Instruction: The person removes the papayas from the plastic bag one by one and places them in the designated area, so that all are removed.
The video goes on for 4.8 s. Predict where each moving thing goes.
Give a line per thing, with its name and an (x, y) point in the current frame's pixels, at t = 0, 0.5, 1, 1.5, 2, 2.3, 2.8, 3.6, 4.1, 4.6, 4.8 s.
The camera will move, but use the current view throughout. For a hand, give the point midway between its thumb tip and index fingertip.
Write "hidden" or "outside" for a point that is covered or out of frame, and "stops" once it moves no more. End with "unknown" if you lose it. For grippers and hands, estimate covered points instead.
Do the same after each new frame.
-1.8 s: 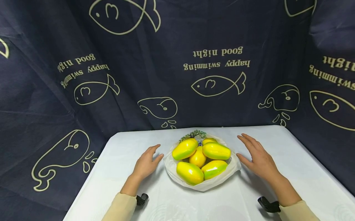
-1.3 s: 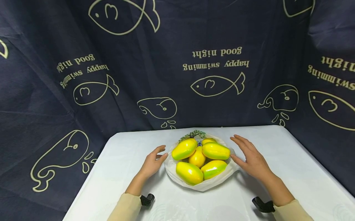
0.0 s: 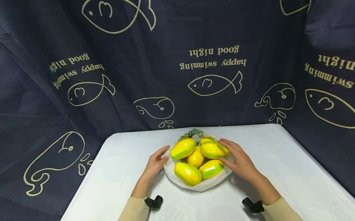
yellow-green papaya: (214, 150) (214, 150) (214, 150) (214, 148) (223, 141) (230, 138) (238, 138) (242, 139) stops
right hand: (220, 152) (218, 152) (217, 152) (218, 150) (228, 142) (235, 140) (243, 139) (247, 139) (248, 141) stops

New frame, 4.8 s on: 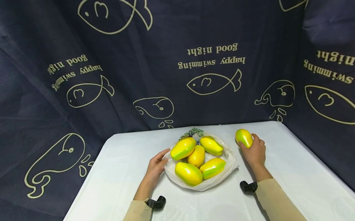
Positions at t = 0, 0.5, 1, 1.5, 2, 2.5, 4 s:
right hand: (249, 140) (252, 139) (252, 135) (238, 130) (216, 135) (204, 141) (185, 146)

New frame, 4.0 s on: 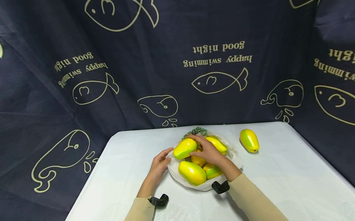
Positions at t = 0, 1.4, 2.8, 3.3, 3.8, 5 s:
yellow-green papaya: (186, 149) (200, 141) (233, 138) (245, 135) (255, 134) (269, 137)
right hand: (189, 145) (206, 140) (238, 136) (249, 136) (262, 136) (276, 139)

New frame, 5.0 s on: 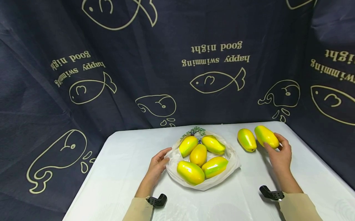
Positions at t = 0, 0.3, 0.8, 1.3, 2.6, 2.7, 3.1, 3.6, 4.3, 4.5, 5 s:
right hand: (273, 138) (273, 141) (270, 143) (269, 143) (266, 139) (262, 138) (242, 138) (216, 147) (195, 162) (191, 165) (186, 171)

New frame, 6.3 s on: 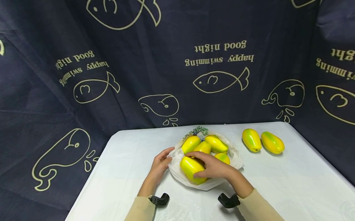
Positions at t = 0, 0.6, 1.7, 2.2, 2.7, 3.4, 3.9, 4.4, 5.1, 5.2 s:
yellow-green papaya: (194, 170) (200, 159) (226, 148) (245, 144) (262, 141) (283, 139) (292, 141) (298, 144) (294, 145) (293, 145)
right hand: (190, 166) (198, 154) (230, 142) (249, 140) (265, 138) (286, 134) (294, 137) (300, 139) (296, 141) (295, 141)

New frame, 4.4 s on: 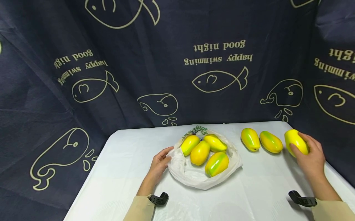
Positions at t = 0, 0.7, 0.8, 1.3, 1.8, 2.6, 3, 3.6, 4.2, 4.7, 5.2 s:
yellow-green papaya: (296, 143) (292, 144) (291, 144) (287, 146) (283, 146) (284, 145) (286, 145) stops
right hand: (298, 139) (294, 140) (293, 140) (289, 140) (287, 140) (288, 141) (288, 141) (275, 132) (250, 135) (234, 144) (226, 149)

